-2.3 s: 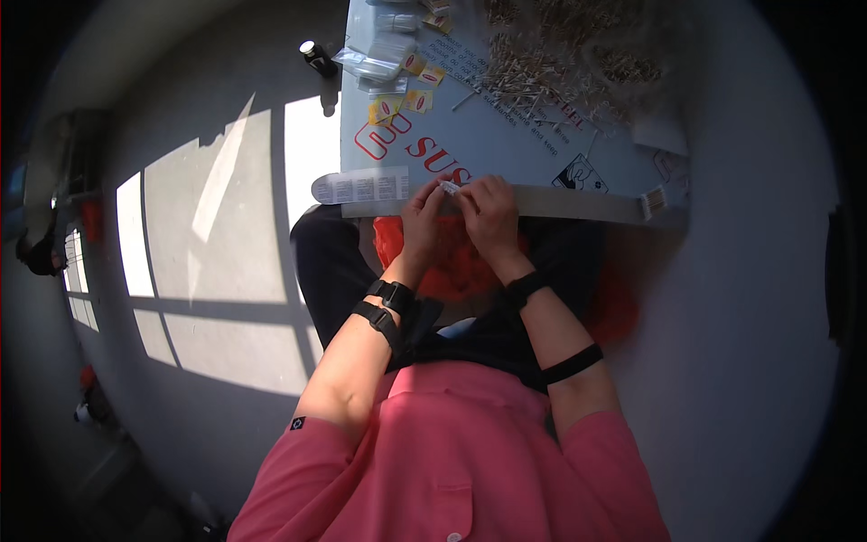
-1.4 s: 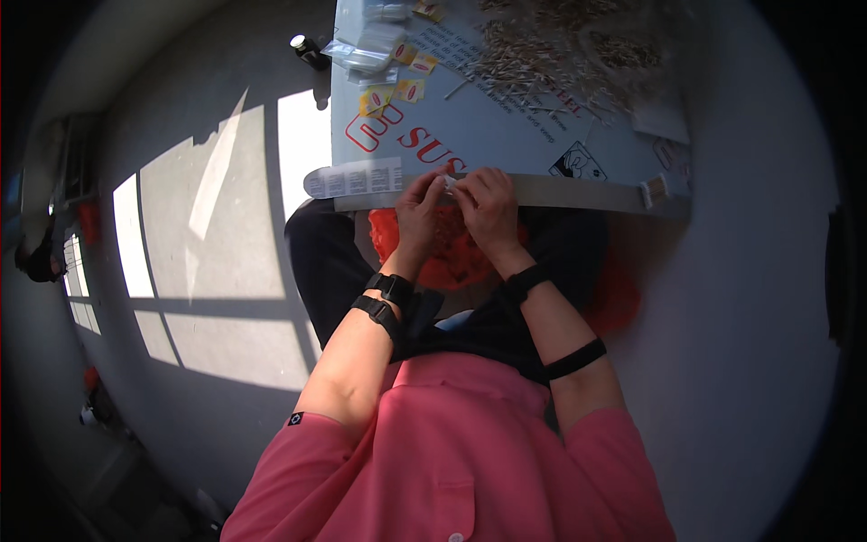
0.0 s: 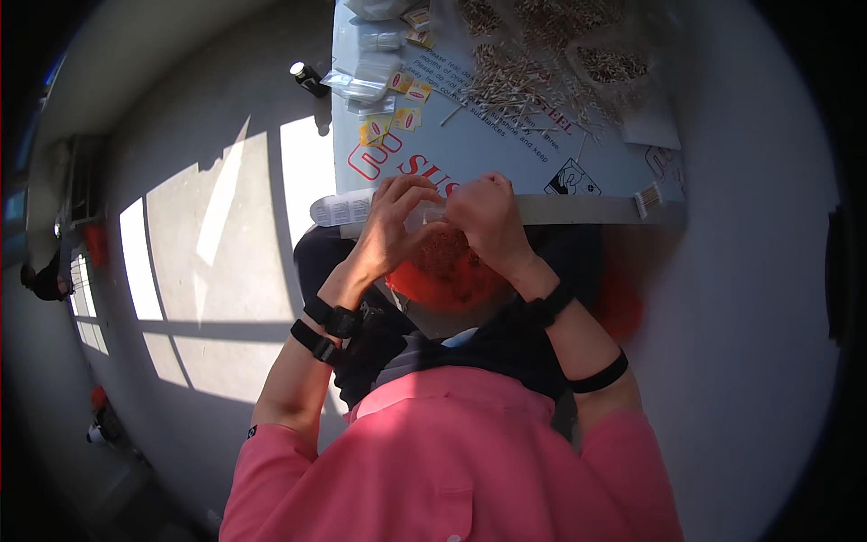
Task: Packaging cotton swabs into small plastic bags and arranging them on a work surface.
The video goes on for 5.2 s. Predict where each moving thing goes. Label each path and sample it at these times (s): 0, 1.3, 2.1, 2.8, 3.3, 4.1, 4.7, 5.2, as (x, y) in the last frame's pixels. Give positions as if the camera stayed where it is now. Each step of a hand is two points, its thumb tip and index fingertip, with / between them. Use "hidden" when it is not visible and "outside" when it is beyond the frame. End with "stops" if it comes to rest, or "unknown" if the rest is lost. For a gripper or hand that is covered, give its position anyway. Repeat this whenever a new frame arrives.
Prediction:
small clear bag of cotton swabs: (431, 217) (419, 372) (411, 380) (383, 430) (382, 485) (394, 436) stops
left hand: (441, 223)/(438, 201) (375, 321)/(419, 271) (340, 375)/(377, 266) (436, 434)/(409, 394) (441, 463)/(433, 461) (451, 448)/(470, 419) (453, 446)/(466, 405) (453, 446)/(463, 414)
right hand: (455, 211)/(460, 211) (456, 320)/(455, 285) (433, 348)/(450, 315) (434, 440)/(458, 449) (416, 501)/(428, 514) outside/(443, 440) (427, 440)/(411, 454) (433, 442)/(417, 458)

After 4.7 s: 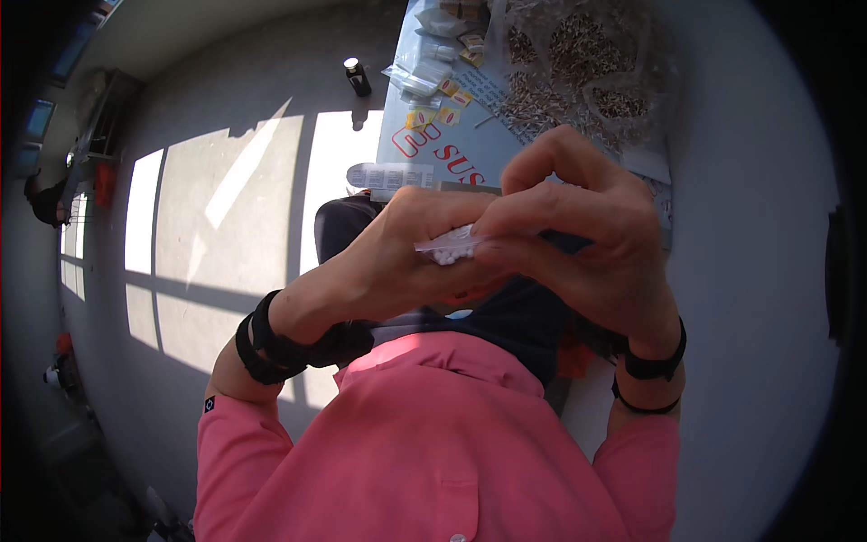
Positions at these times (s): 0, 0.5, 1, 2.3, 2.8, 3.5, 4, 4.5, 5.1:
small clear bag of cotton swabs: (457, 247) (458, 250) (465, 254) (462, 203) (470, 183) (476, 203) (489, 194) (482, 204) (496, 203)
left hand: (508, 268)/(518, 234) (503, 278)/(516, 240) (493, 294)/(544, 222) (482, 225)/(484, 161) (456, 173)/(468, 160) (468, 194)/(474, 182) (468, 194)/(478, 176) (461, 204)/(470, 165) (508, 225)/(516, 192)
right hand: (491, 248)/(492, 225) (495, 252)/(494, 233) (497, 259)/(501, 240) (509, 194)/(513, 187) (507, 180)/(515, 159) (496, 189)/(502, 174) (515, 187)/(523, 169) (529, 198)/(533, 190) (504, 162)/(501, 142)

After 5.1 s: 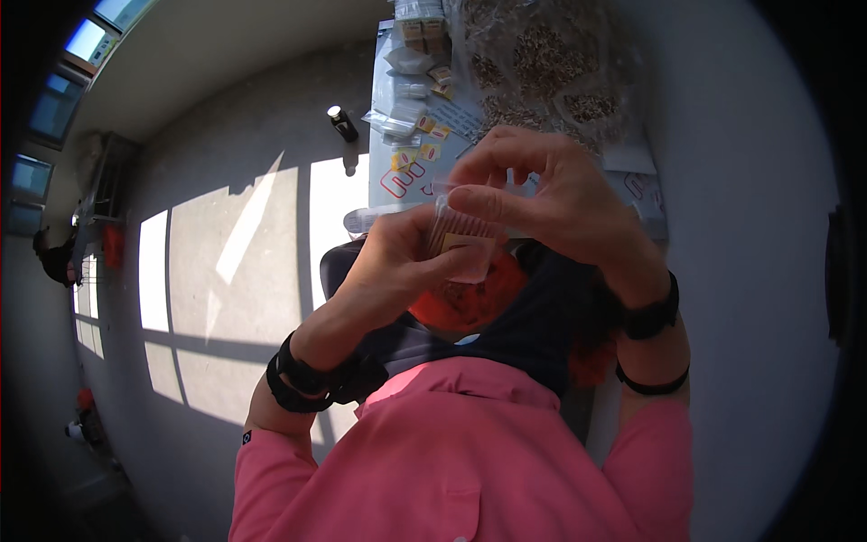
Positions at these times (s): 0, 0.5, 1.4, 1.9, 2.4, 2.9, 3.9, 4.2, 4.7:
small clear bag of cotton swabs: (463, 237) (441, 237) (474, 275) (463, 276) (455, 277) (452, 285) (465, 277) (471, 277) (473, 274)
left hand: (478, 255)/(484, 223) (446, 257)/(437, 208) (491, 286)/(496, 234) (477, 290)/(480, 240) (471, 284)/(471, 233) (470, 289)/(470, 245) (482, 299)/(475, 231) (484, 305)/(480, 230) (472, 312)/(471, 222)
right hand: (459, 202)/(459, 181) (497, 225)/(497, 209) (477, 255)/(471, 228) (470, 262)/(466, 229) (474, 255)/(460, 230) (471, 254)/(458, 246) (469, 266)/(460, 235) (475, 253)/(460, 226) (476, 252)/(463, 223)

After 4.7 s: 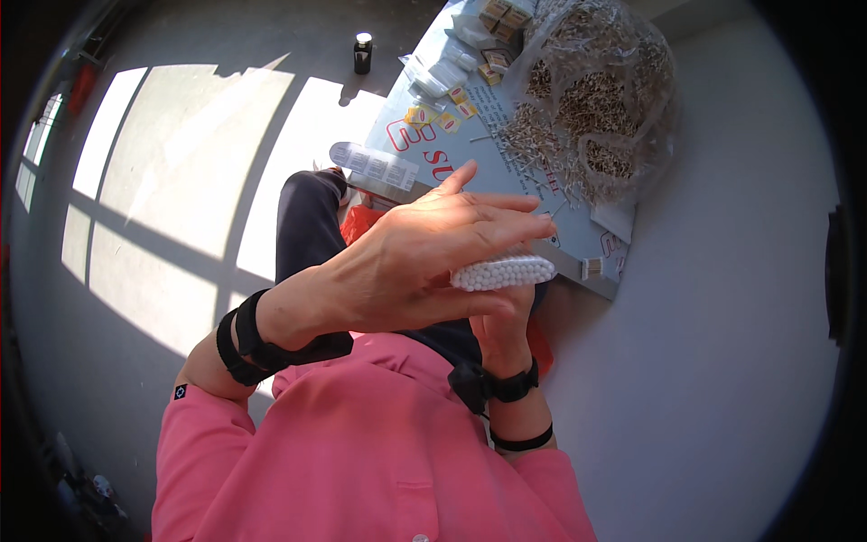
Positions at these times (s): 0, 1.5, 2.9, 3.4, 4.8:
small clear bag of cotton swabs: (503, 272) (467, 269) (447, 228) (462, 230) (483, 256)
left hand: (493, 311)/(544, 228) (471, 301)/(511, 233) (430, 215)/(437, 184) (453, 256)/(472, 200) (478, 281)/(504, 245)
right hand: (506, 250)/(501, 215) (489, 247)/(486, 226) (486, 195)/(477, 186) (516, 258)/(549, 195) (504, 271)/(524, 235)

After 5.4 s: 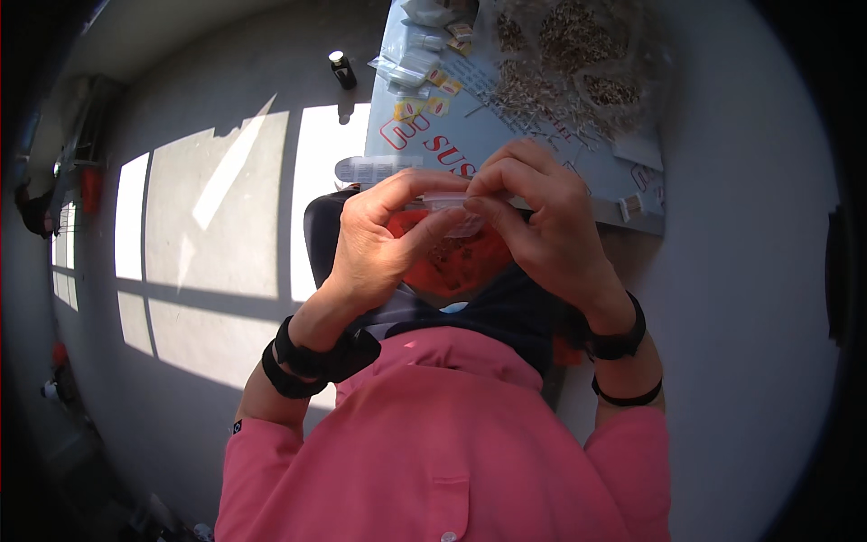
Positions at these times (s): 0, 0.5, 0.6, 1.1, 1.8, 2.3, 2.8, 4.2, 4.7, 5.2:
small clear bag of cotton swabs: (451, 214) (417, 187) (452, 191) hidden hidden hidden (454, 165) (453, 166) (455, 167) (448, 151)
left hand: (459, 218)/(462, 186) (429, 185)/(437, 168) (437, 190)/(435, 186) (437, 172)/(429, 174) (467, 164)/(467, 159) (482, 156)/(478, 153) (443, 166)/(445, 159) (443, 160)/(440, 154) stops
right hand: (478, 200)/(487, 192) (453, 178)/(463, 168) (456, 180)/(463, 177) (444, 172)/(451, 172) (476, 170)/(477, 164) (488, 158)/(488, 158) (459, 162)/(462, 157) (472, 160)/(472, 146) (465, 159)/(468, 154) (457, 157)/(459, 154)

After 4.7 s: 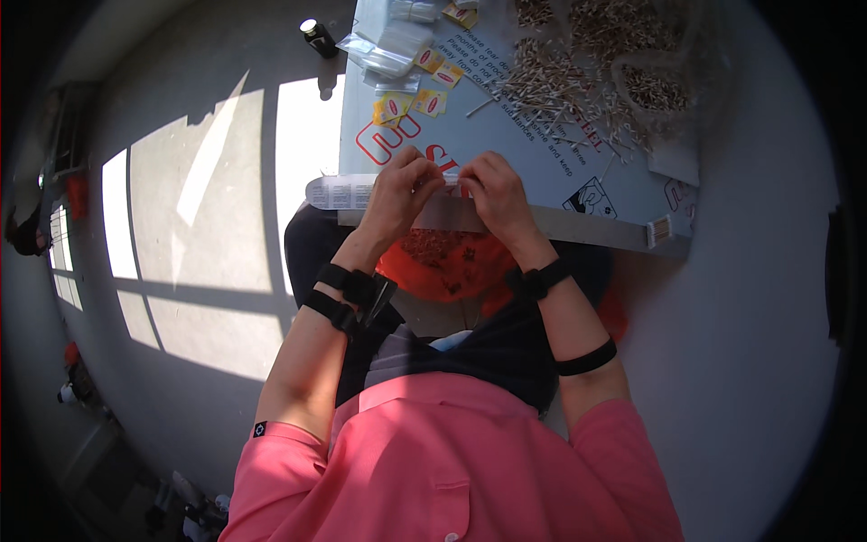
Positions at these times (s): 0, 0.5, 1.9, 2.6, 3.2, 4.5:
small clear bag of cotton swabs: (451, 194) (443, 173) (472, 309) (469, 512) outside (545, 519)
left hand: (438, 183)/(435, 177) (433, 183)/(432, 177) (483, 317)/(509, 274) (501, 497)/(526, 467) outside/(528, 502) (488, 515)/(508, 492)
right hand: (465, 181)/(468, 177) (455, 182)/(457, 179) (536, 279)/(514, 269) (492, 537)/outside outside (628, 532)/(644, 504)

